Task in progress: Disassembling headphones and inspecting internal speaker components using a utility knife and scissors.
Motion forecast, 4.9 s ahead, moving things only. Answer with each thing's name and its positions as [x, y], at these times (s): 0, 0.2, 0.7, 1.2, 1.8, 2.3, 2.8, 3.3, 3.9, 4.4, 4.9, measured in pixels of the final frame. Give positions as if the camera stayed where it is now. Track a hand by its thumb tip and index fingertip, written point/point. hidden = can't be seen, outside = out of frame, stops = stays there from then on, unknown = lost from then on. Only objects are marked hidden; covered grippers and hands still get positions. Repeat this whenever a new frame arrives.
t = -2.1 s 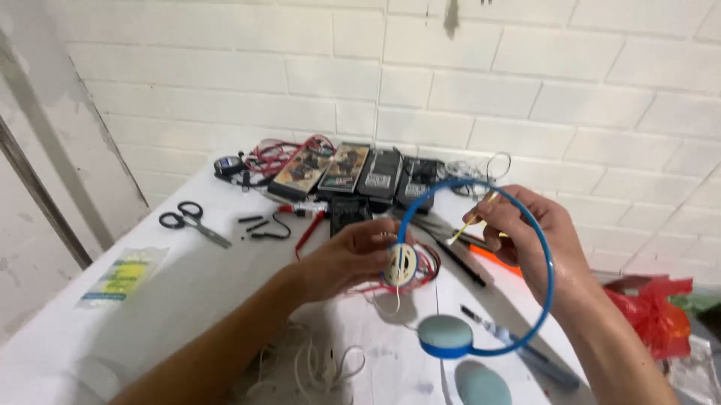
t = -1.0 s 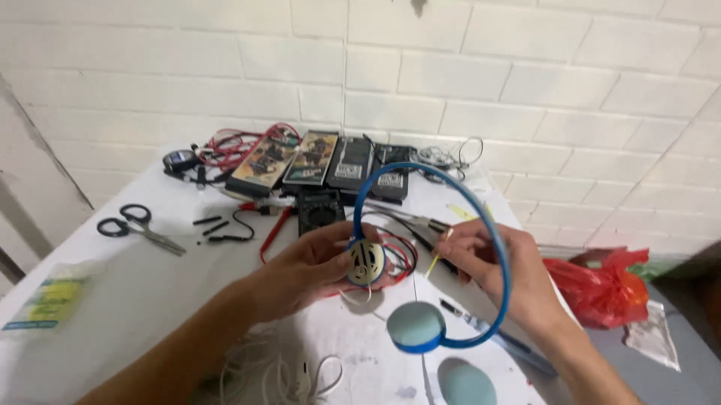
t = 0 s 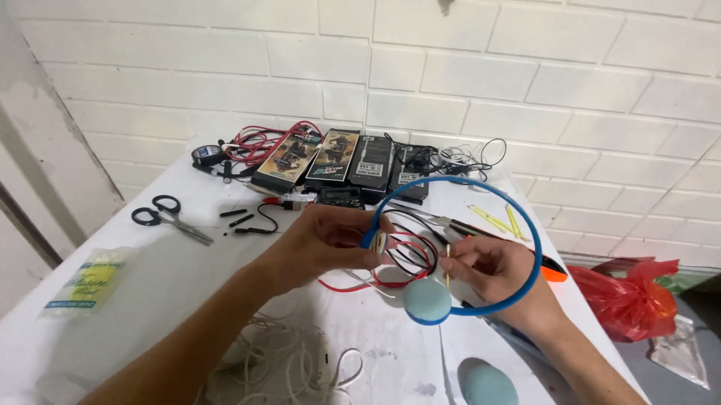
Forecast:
blue headphones: [453, 247] [442, 245] [439, 252] [428, 247] [430, 250] [435, 247] [388, 217] [443, 258] [432, 242] [433, 247] [419, 242]
yellow cotton swab: [447, 266] [450, 292] hidden hidden [449, 295] stops
round speaker with light blue pad: [490, 386] [490, 386] [490, 386] [490, 386] [486, 391] [576, 328] [513, 294] stops
round speaker with light blue pad: [427, 298] [417, 294] [406, 294] [404, 292] [406, 293] [409, 292] [380, 273] [415, 305] [405, 290] [422, 296] [421, 291]
orange and black utility knife: [541, 264] [541, 264] [541, 264] [541, 264] [541, 264] [541, 264] [541, 264] [541, 264] [541, 264] [505, 251] [545, 368]
left hand: [380, 263]/[394, 232] [380, 255]/[394, 230] [415, 277]/[406, 243] [404, 266]/[375, 270] [405, 266]/[399, 253] [400, 256]/[402, 241] [331, 205]/[351, 203] [416, 275]/[391, 273] [385, 257]/[388, 233] [388, 265]/[379, 244] [416, 257]/[362, 275]
right hand: [441, 264]/[447, 268] [449, 261]/[483, 288] [396, 318]/[409, 295] [403, 303]/[387, 285] outside/[465, 371] [624, 339]/[563, 279] [512, 314]/[537, 299] [425, 337]/[415, 301] [555, 336]/[564, 342] [504, 264]/[508, 243] [569, 375]/[565, 329]

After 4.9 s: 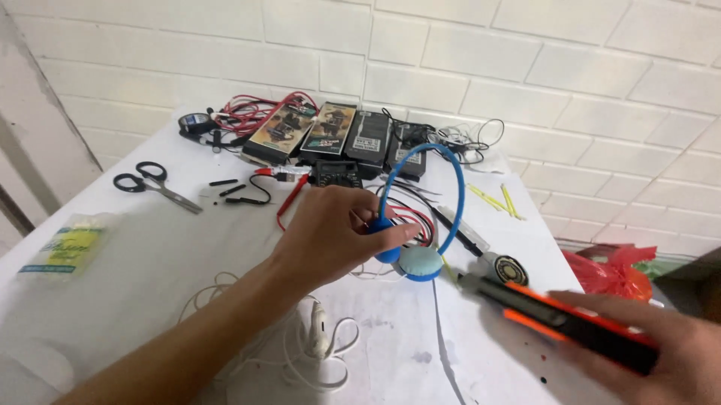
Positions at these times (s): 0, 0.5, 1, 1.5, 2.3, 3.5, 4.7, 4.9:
blue headphones: [420, 211] [424, 217] [430, 220] [434, 218] [434, 218] [431, 225] [410, 212] [410, 212]
orange and black utility knife: [563, 321] [528, 311] [507, 304] [507, 302] [507, 299] [486, 305] [473, 311] [467, 309]
left hand: [416, 227]/[360, 244] [412, 227]/[393, 243] [412, 231]/[385, 244] [412, 231]/[394, 242] [411, 228]/[394, 239] [427, 252]/[421, 252] [408, 235]/[390, 259] [406, 243]/[373, 265]
right hand: [559, 347]/[557, 303] [548, 333]/[537, 288] [547, 332]/[519, 291] [547, 330]/[514, 289] [551, 317]/[511, 286] [522, 334]/[485, 297] [506, 341]/[480, 304] [491, 353]/[480, 306]

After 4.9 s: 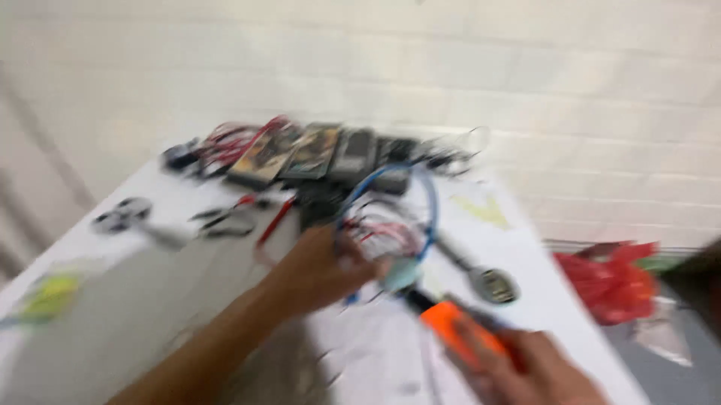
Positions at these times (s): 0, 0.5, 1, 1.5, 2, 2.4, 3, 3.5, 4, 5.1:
blue headphones: [388, 231] [407, 252] [404, 233] [409, 231] [410, 238] [381, 215] [387, 237] [389, 240] [400, 257] [366, 256]
round speaker with light blue pad: [400, 272] [405, 281] [398, 274] [397, 267] [402, 266] [398, 258] [386, 277] [374, 281] [385, 268] [358, 271]
orange and black utility knife: [453, 327] [459, 326] [501, 340] [487, 332] [476, 332] [464, 315] [462, 324] [444, 319] [482, 326] [491, 376]
left hand: [385, 264]/[354, 288] [359, 290]/[400, 248] [351, 260]/[400, 256] [360, 246]/[400, 258] [367, 258]/[405, 252] [354, 252]/[392, 248] [357, 265]/[397, 255] [375, 258]/[380, 258] [375, 274]/[353, 287] [336, 225]/[361, 202]
right hand: [484, 371]/[467, 323] [469, 357]/[470, 302] [504, 305]/[501, 371] [536, 403]/[506, 347] [478, 327]/[465, 357] [484, 329]/[460, 335] [449, 329]/[461, 320] [448, 354]/[444, 312] [479, 353]/[477, 310] [542, 369]/[517, 327]

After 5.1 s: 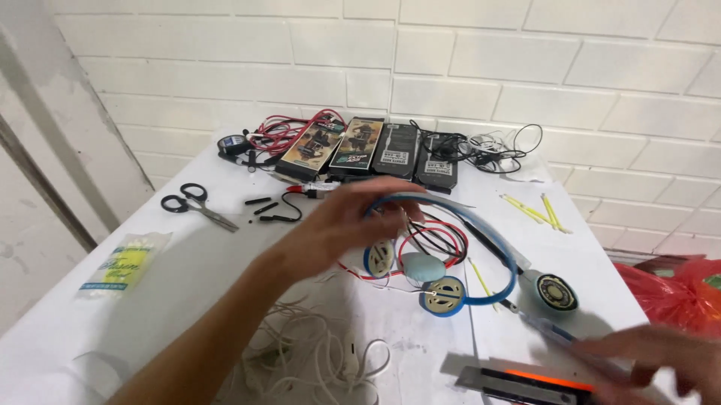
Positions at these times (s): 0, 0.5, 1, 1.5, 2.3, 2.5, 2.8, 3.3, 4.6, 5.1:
blue headphones: [439, 252] [423, 265] [420, 261] [342, 193] [284, 178] [286, 186] [283, 188] [282, 200] stops
round speaker with light blue pad: [422, 267] [413, 266] [486, 229] [609, 269] [556, 255] [553, 275] [537, 275] [488, 296] [461, 321] [453, 326]
tangled white cable: [310, 354] [310, 354] [310, 354] [310, 354] [310, 354] [310, 354] [310, 354] [305, 357] [198, 300] [219, 300]
left hand: [404, 219]/[426, 198] [400, 217]/[395, 252] [396, 220]/[421, 195] [318, 129]/[335, 131] [252, 144]/[257, 161] [244, 164]/[242, 166] [246, 163]/[222, 160] [411, 345]/[419, 290] [144, 253]/[196, 258] [352, 276]/[371, 266]
right hand: [601, 384]/[573, 338] [425, 273]/[395, 260] [507, 223]/[490, 236] [625, 260]/[591, 246] [568, 262]/[548, 233] [549, 294]/[540, 256] [528, 304]/[521, 265] [487, 326]/[483, 275] [468, 348]/[454, 303] [456, 361]/[447, 307]

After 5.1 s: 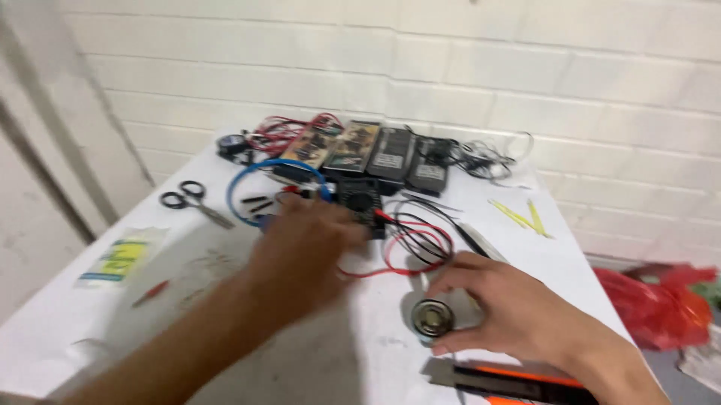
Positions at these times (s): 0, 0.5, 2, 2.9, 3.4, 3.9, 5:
round speaker with light blue pad: [431, 318] [436, 319] [449, 290] [438, 257] [442, 252] [435, 258] [436, 260]
orange and black utility knife: [520, 385] [527, 399] [523, 227] [528, 258] stops
left hand: [340, 270]/[358, 261] [422, 345]/[439, 306] [447, 323]/[457, 260] [436, 285]/[435, 232] [426, 272]/[438, 249] [427, 278]/[439, 257] [420, 270]/[429, 250]
right hand: [435, 352]/[429, 302] [555, 404]/[540, 385] [520, 252]/[541, 227] [443, 254]/[438, 232] [452, 255]/[445, 244] [442, 261]/[439, 245] [443, 262]/[445, 244]

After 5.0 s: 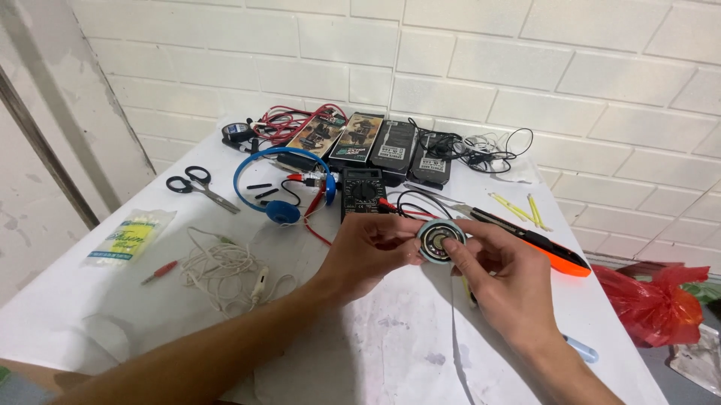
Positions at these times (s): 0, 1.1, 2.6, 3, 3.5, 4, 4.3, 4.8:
left hand: [426, 251]/[435, 232] [425, 239]/[427, 237] [427, 240]/[434, 239] [424, 233]/[426, 243] [421, 230]/[423, 244] [424, 233]/[431, 228] [419, 223]/[426, 221] [420, 232]/[425, 235]
right hand: [448, 244]/[449, 228] [452, 244]/[440, 224] [455, 248]/[437, 220] [454, 243]/[444, 231] [447, 247]/[428, 247] [440, 258]/[432, 229] [439, 257]/[444, 262] [452, 245]/[446, 265]

